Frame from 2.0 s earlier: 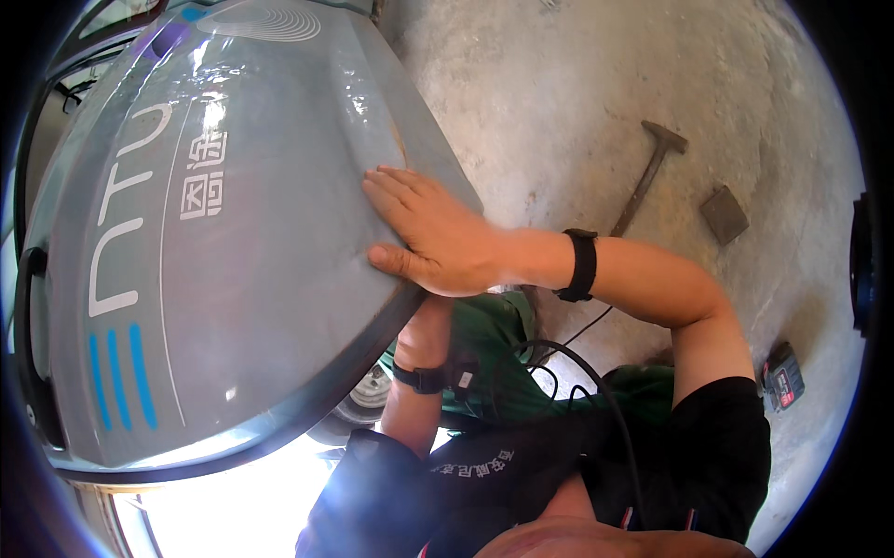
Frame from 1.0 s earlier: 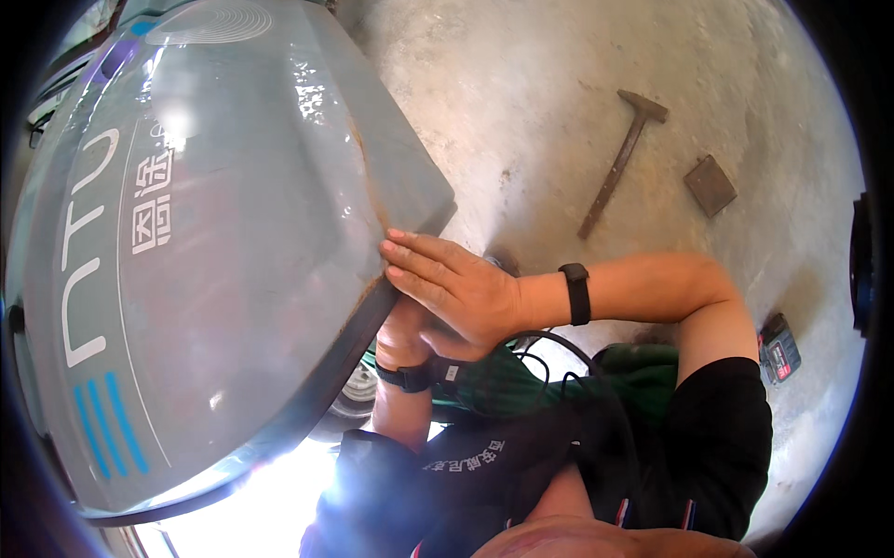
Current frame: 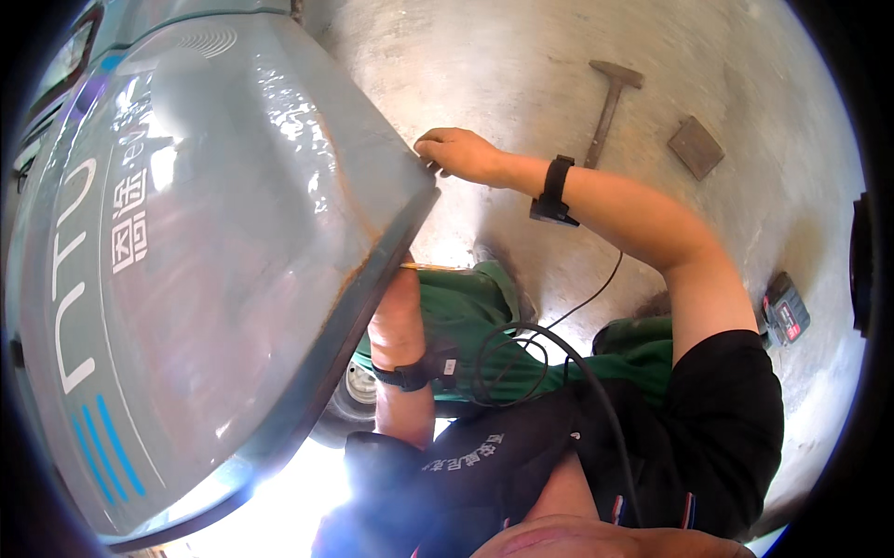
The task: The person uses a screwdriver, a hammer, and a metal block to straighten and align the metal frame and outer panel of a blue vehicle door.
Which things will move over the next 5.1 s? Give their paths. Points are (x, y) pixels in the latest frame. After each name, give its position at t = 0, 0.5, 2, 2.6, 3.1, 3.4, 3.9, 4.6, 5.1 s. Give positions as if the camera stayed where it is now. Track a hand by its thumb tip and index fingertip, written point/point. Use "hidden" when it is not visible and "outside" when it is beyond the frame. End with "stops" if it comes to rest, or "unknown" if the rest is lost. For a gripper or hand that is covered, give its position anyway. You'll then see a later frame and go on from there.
blue-gray vehicle door: (223, 265) (216, 280) outside outside outside outside outside outside outside
red and black screwdriver: (422, 266) (420, 270) (328, 74) (333, 66) (335, 60) (329, 60) (317, 70) (324, 61) (343, 63)
left hand: (382, 242)/(371, 229) (389, 235)/(375, 223) (345, 51)/(350, 49) (353, 28)/(367, 46) (352, 31)/(360, 38) (337, 29)/(353, 30) (318, 53)/(319, 45) (282, 47)/(308, 42) (334, 72)/(329, 61)
right hand: (416, 149)/(419, 157) (410, 147)/(414, 153) outside outside outside outside outside (513, 8)/(488, 0) (513, 29)/(495, 8)

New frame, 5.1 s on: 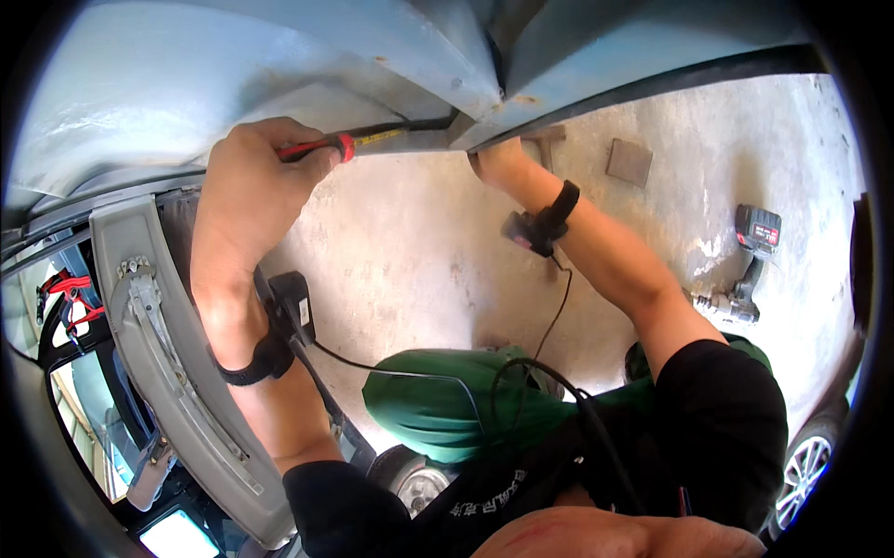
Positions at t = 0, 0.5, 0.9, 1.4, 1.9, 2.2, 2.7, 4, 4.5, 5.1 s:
blue-gray vehicle door: (363, 70) (347, 94) (332, 106) (327, 87) (341, 91) (341, 89) (352, 117) (341, 111) (333, 106) (385, 112)
red and black screwdriver: (335, 145) (342, 156) (347, 174) (371, 207) (349, 187) (348, 166) (358, 164) (375, 229) (343, 177) (334, 143)
left hand: (330, 152)/(317, 146) (335, 159)/(322, 160) (337, 185)/(322, 174) (377, 226)/(365, 212) (338, 203)/(335, 191) (335, 175)/(324, 185) (343, 165)/(327, 175) (381, 246)/(370, 222) (333, 181)/(325, 181) (323, 145)/(310, 132)
right hand: (478, 99)/(453, 86) (475, 91)/(459, 81) (475, 92)/(449, 83) (473, 85)/(454, 76) (476, 92)/(452, 87) (471, 96)/(443, 88) (466, 113)/(454, 105) (465, 118)/(449, 105) (469, 107)/(439, 103) (475, 104)/(446, 99)

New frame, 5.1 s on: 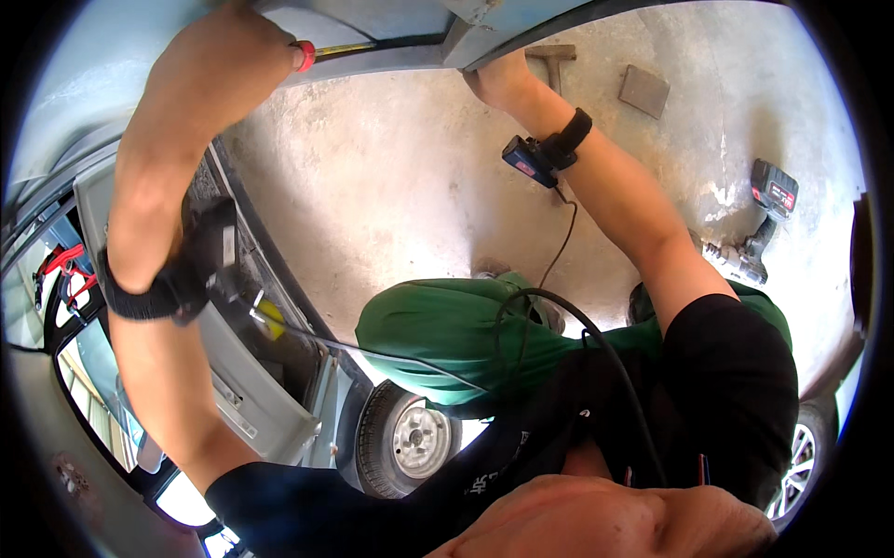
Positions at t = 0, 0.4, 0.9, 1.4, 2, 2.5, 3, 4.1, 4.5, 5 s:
blue-gray vehicle door: (363, 21) (364, 23) (355, 29) (273, 36) (116, 98) (111, 111) (124, 114) (116, 77) (109, 89) (260, 52)
red and black screwdriver: (304, 56) (314, 61) (311, 63) (327, 79) hidden hidden hidden (333, 68) (322, 73) (324, 104)
left hand: (290, 59)/(276, 49) (296, 63)/(292, 52) (285, 68)/(281, 54) (310, 89)/(304, 88) (330, 44)/(306, 55) (314, 72)/(324, 74) (328, 83)/(319, 87) (315, 66)/(310, 56) (306, 68)/(299, 56) (315, 115)/(313, 99)
right hand: (468, 7)/(435, 4) (463, 7)/(430, 4) (450, 12)/(419, 12) (465, 18)/(448, 8) (457, 25)/(449, 10) (459, 44)/(448, 32) (458, 47)/(444, 38) (459, 26)/(442, 22) stops

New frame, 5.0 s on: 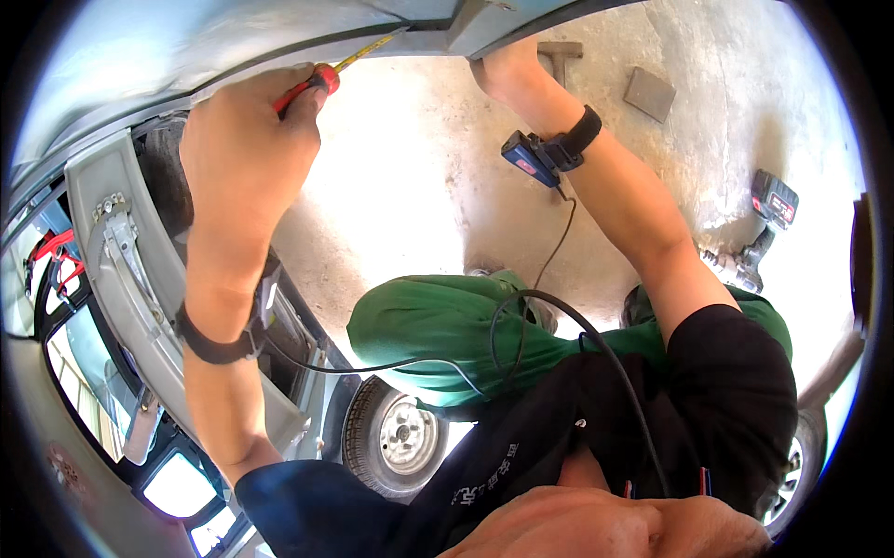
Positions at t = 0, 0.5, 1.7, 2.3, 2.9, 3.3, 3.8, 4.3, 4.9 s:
blue-gray vehicle door: (258, 25) (125, 51) (109, 92) hidden (110, 315) (172, 310) (192, 241) (199, 223) (179, 273)
red and black screwdriver: (324, 78) (334, 49) hidden hidden (365, 274) hidden hidden hidden hidden
left hand: (314, 89)/(312, 73) (318, 43)/(312, 34) (333, 71)/(324, 81) (344, 65)/(303, 88) (350, 228)/(373, 246) (356, 251)/(373, 242) (348, 301)/(359, 286) (353, 291)/(363, 280) (359, 279)/(369, 269)
right hand: (469, 5)/(447, 4) (472, 8)/(448, 9) (432, 45)/(416, 57) (450, 39)/(446, 52) (449, 96)/(426, 124) (432, 181)/(410, 190) (435, 196)/(411, 202) (440, 192)/(415, 197) (387, 162)/(397, 192)

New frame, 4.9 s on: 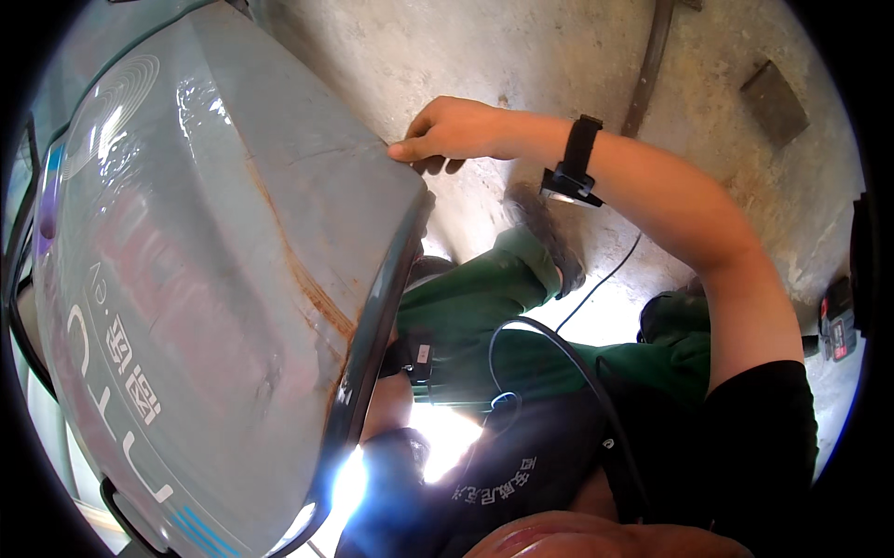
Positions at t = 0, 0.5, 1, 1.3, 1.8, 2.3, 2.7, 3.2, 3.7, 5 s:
blue-gray vehicle door: (223, 286) (225, 287) (228, 289) (234, 285) (227, 291) (228, 288) (233, 296) (231, 309) (231, 316) (240, 334)
rusty metal hammer: (652, 59) (652, 59) (642, 93) (625, 107) (424, 164) (426, 136) (419, 130) (406, 138) (336, 219) (223, 295)
left hand: (379, 239)/(396, 220) (383, 226)/(401, 205) (389, 213)/(408, 192) (393, 206)/(415, 185) (388, 208)/(409, 188) (395, 191)/(417, 187) (391, 194)/(414, 189) (377, 191)/(401, 184) (352, 192)/(374, 181) (336, 204)/(355, 192)
right hand: (390, 153)/(414, 164) (601, 27)/(629, 30) (664, 26)/(683, 10) (598, 28)/(604, 13) (438, 141)/(450, 135) (438, 136)/(448, 127) (439, 131)/(446, 123) (437, 120)/(444, 107) (402, 192)/(406, 169) (331, 177)/(328, 164)

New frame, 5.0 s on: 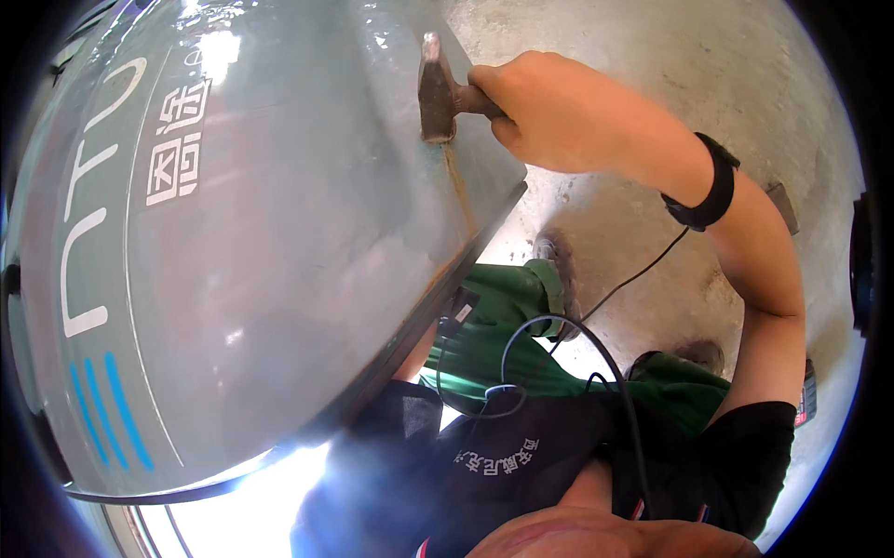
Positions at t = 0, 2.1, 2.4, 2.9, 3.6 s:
blue-gray vehicle door: (258, 230) (262, 229) (255, 236) (196, 47) outside
red and black screwdriver: hidden hidden hidden (485, 63) (555, 64)
rusty metal hammer: (464, 100) (506, 182) (519, 149) (631, 110) (623, 125)
left hand: (431, 161)/(450, 162) (441, 161)/(458, 163) (449, 144)/(467, 147) (520, 61)/(534, 65) (574, 48)/(602, 60)
right hand: (513, 114)/(504, 109) (526, 205)/(515, 184) (477, 211)/(443, 183) (584, 98)/(493, 7) (671, 83)/outside

